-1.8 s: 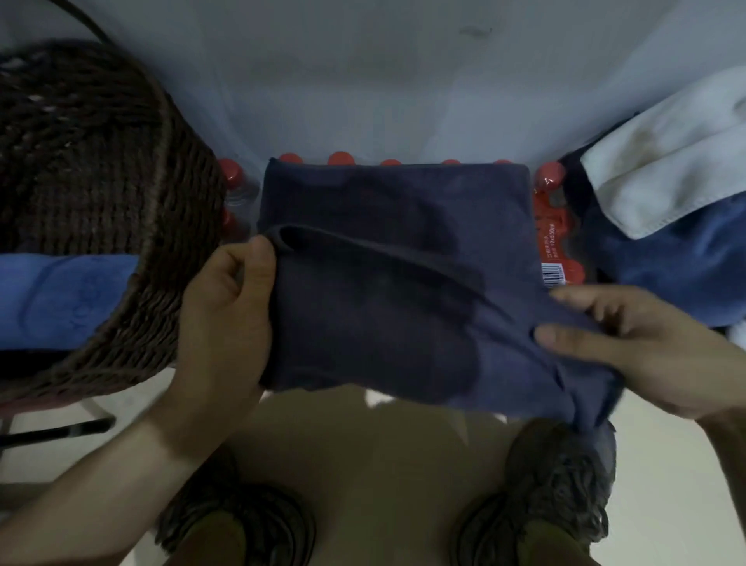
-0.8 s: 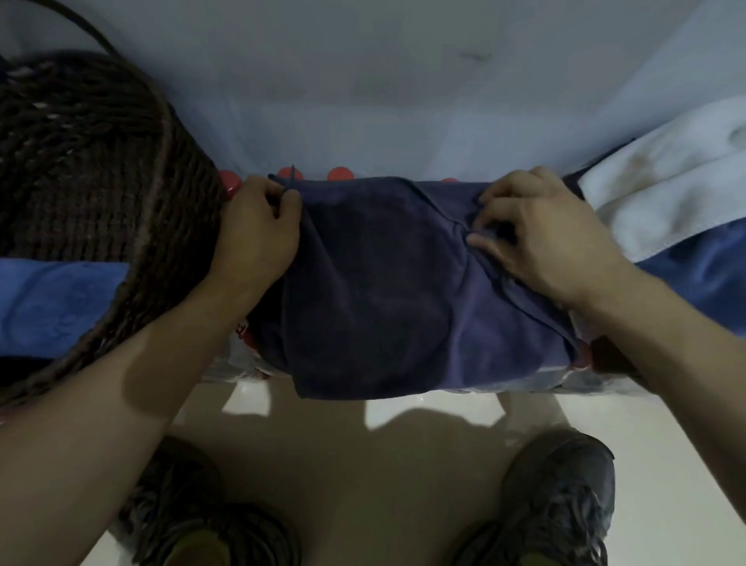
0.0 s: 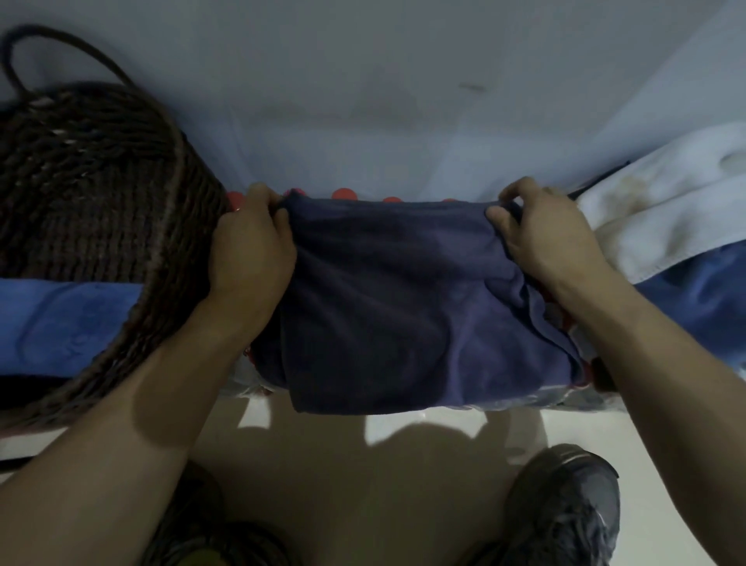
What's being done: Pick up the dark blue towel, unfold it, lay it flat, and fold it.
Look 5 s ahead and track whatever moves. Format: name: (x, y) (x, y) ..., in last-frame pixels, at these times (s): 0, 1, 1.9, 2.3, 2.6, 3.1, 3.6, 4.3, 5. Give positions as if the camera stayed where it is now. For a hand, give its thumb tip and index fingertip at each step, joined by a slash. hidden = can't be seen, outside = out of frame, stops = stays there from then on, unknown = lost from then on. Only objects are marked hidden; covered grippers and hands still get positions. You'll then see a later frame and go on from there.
dark blue towel: (414, 306) (406, 315) (417, 317) (405, 316) (403, 328) (380, 317) (378, 316) (401, 323) (431, 317)
left hand: (279, 208)/(274, 207) (291, 204)/(287, 177) (309, 193)/(282, 187) (314, 325)/(284, 309) (331, 412)/(314, 424) (276, 449)/(262, 447) (280, 452)/(263, 475) (463, 218)/(480, 210) (492, 226)/(493, 227)
right hand: (493, 205)/(509, 193) (518, 291)/(528, 280) (315, 192)/(325, 189) (317, 185)/(327, 188) (319, 179)/(329, 188) (298, 172)/(314, 183) (283, 180)/(300, 184) (523, 290)/(531, 284) (551, 373)/(563, 373)

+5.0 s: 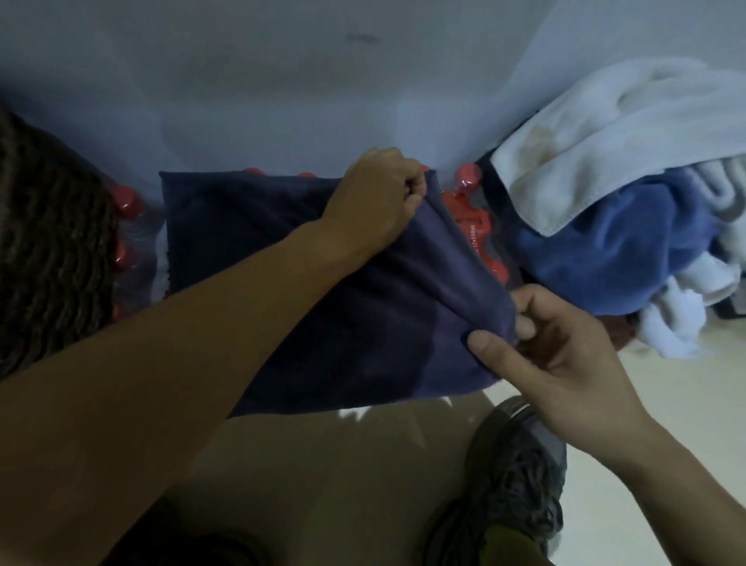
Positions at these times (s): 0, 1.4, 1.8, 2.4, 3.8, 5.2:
dark blue towel: (356, 298) (352, 294) (356, 291) (358, 303) (346, 290) (340, 292)
left hand: (412, 192)/(414, 194) (436, 165)/(436, 147) (434, 147)/(445, 126) (459, 134)/(447, 139) (200, 177)/(203, 166) (186, 181)/(201, 183)
right hand: (471, 339)/(484, 337) (460, 407)/(494, 404) (463, 401)/(498, 403) (471, 392)/(497, 409) (436, 218)/(459, 203) (482, 155)/(480, 208)

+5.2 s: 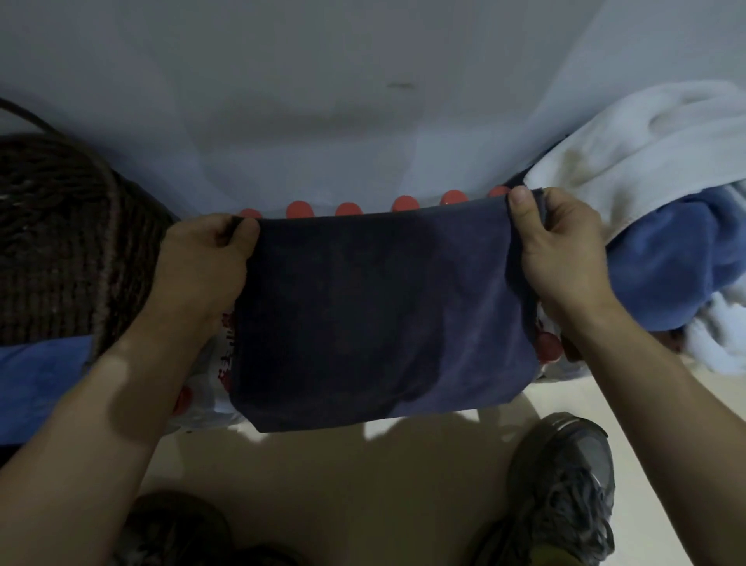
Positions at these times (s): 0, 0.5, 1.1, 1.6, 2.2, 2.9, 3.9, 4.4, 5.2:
dark blue towel: (385, 313) (390, 303) (386, 305) (384, 303) (377, 297) (388, 301) (380, 279) (394, 299) (397, 282)
left hand: (248, 217)/(259, 218) (254, 204)/(250, 210) (339, 260)/(320, 219) (354, 286)/(337, 237) (464, 360)/(474, 332) (508, 377)/(505, 359) (503, 333)/(500, 326) (357, 372)/(355, 364) (251, 245)/(251, 234)
right hand: (516, 183)/(515, 230) (488, 159)/(489, 181) (403, 256)/(413, 217) (486, 292)/(488, 276) (498, 403)/(506, 400) (545, 411)/(613, 384) (511, 287)/(510, 287) (520, 267)/(521, 276) (569, 241)/(553, 253)

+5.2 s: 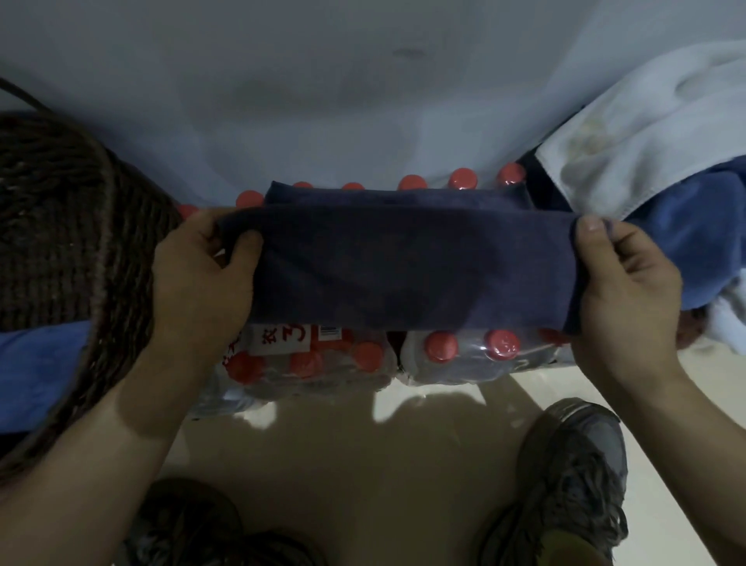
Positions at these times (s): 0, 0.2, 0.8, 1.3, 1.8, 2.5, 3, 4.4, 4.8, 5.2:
dark blue towel: (406, 263) (403, 264) (400, 289) (397, 295) (393, 304) (394, 312) (375, 299) (427, 285) (411, 276) (337, 318)
left hand: (252, 225)/(252, 215) (275, 246)/(261, 234) (255, 252)/(238, 249) (263, 263)/(250, 261) (271, 259)/(243, 260) (317, 295)/(298, 264) (268, 168)/(249, 219) (353, 289)/(331, 234) (346, 279)/(335, 237) (332, 273)/(315, 242)
right hand: (589, 216)/(571, 229) (536, 242)/(532, 244) (554, 249)/(563, 255) (535, 260)/(561, 291) (522, 275)/(545, 278) (446, 271)/(421, 174) (376, 260)/(412, 245) (546, 208)/(562, 225) (449, 177)/(451, 197) (299, 242)/(303, 236)

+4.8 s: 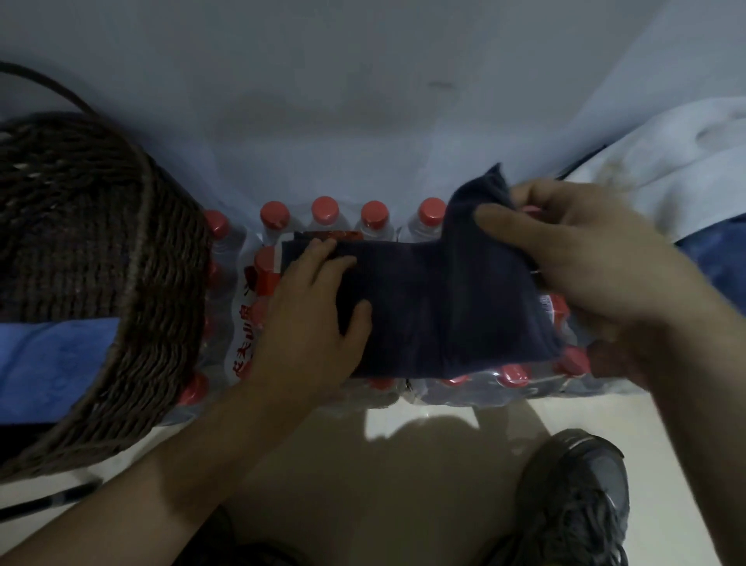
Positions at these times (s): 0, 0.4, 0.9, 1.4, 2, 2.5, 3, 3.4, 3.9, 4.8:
dark blue towel: (431, 298) (356, 334) (330, 303) (333, 300) (447, 307) (476, 329) (478, 311) (482, 321) (502, 323) (502, 322)
left hand: (365, 296)/(357, 253) (359, 291)/(339, 258) (303, 286)/(299, 257) (328, 332)/(288, 330) (410, 336)/(400, 308) (420, 261)/(403, 241) (468, 373)/(456, 337) (440, 383)/(445, 341) (477, 353)/(457, 330) (484, 307)/(463, 279)
right hand: (477, 206)/(477, 226) (326, 257)/(328, 251) (330, 296)/(331, 255) (332, 295)/(337, 256) (454, 344)/(440, 254) (521, 260)/(504, 252) (481, 358)/(484, 329) (497, 425)/(501, 343) (551, 330)/(545, 323) (542, 285)/(544, 290)

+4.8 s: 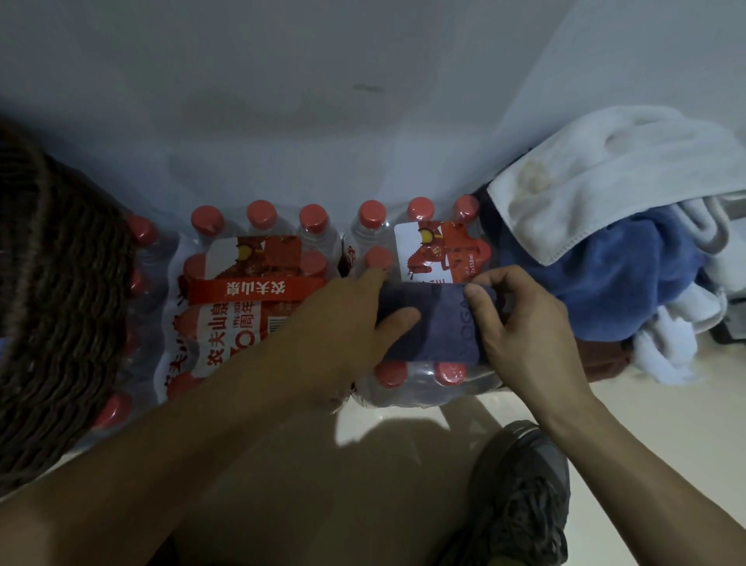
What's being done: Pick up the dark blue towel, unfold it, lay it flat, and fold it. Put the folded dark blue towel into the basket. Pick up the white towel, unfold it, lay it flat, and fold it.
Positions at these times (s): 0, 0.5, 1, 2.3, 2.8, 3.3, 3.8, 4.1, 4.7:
dark blue towel: (437, 322) (443, 322) (93, 220) outside outside stops
white towel: (608, 173) (608, 173) (608, 173) (608, 173) (608, 173) (608, 173) (619, 167) (616, 184) (595, 125)
right hand: (473, 285)/(476, 289) (398, 389)/(417, 234) (75, 223)/(146, 231) outside/(2, 272) outside (533, 110)/(545, 89) (625, 178)/(632, 180) (638, 131)/(648, 112) (633, 45)/(628, 69)

